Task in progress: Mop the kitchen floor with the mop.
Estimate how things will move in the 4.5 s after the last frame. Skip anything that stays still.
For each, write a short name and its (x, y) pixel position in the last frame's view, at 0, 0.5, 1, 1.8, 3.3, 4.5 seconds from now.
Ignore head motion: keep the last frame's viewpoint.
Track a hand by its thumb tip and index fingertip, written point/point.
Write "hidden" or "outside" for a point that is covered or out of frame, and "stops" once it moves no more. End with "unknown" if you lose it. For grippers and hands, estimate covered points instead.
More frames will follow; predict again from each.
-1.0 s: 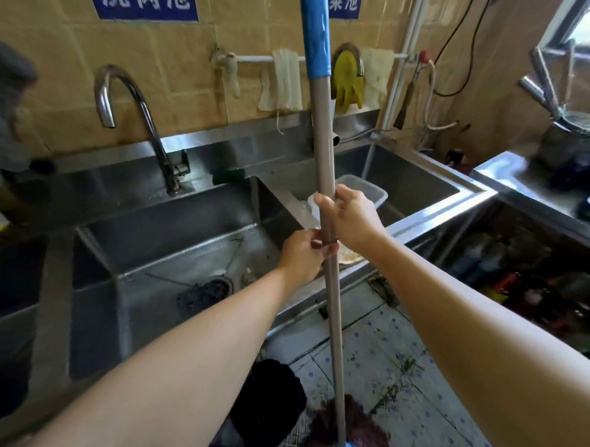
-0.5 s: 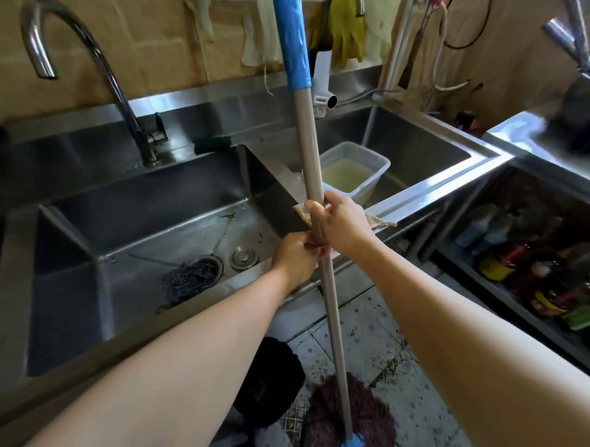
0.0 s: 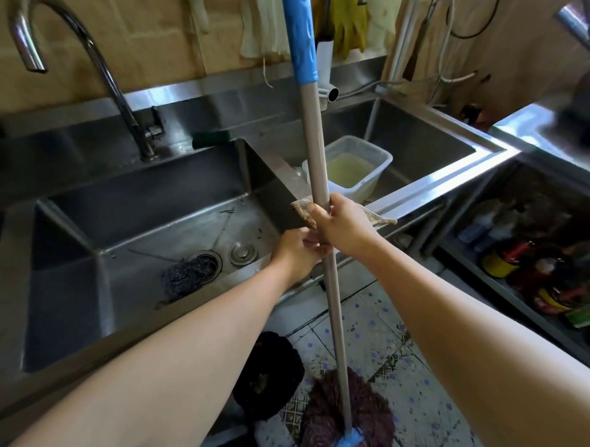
mop with blue grip and maroon head: (324, 226) (316, 229) (301, 230) (303, 230) (425, 32) (304, 233)
left hand: (328, 247)/(330, 245) (328, 251)/(324, 241) (320, 257)/(317, 253) (317, 255)/(311, 254) (444, 42)/(422, 37) (317, 259)/(312, 256)
right hand: (308, 201)/(318, 209) (305, 216)/(309, 217) (290, 221)/(298, 223) (288, 188)/(289, 188) unknown

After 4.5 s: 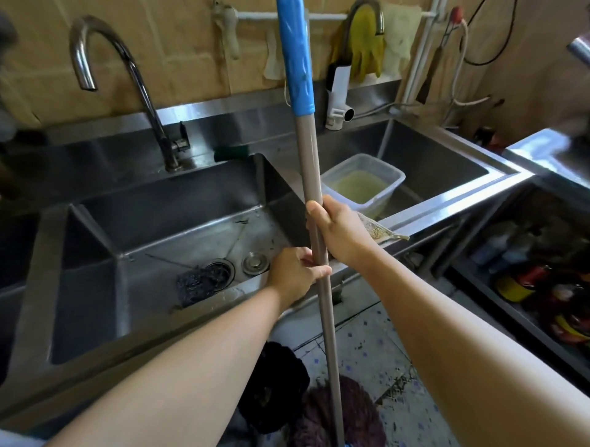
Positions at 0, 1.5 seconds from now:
mop with blue grip and maroon head: (319, 244) (306, 256)
left hand: (330, 270)/(325, 267) (326, 282)/(315, 269)
right hand: (309, 198)/(311, 216) (307, 226)/(311, 224)

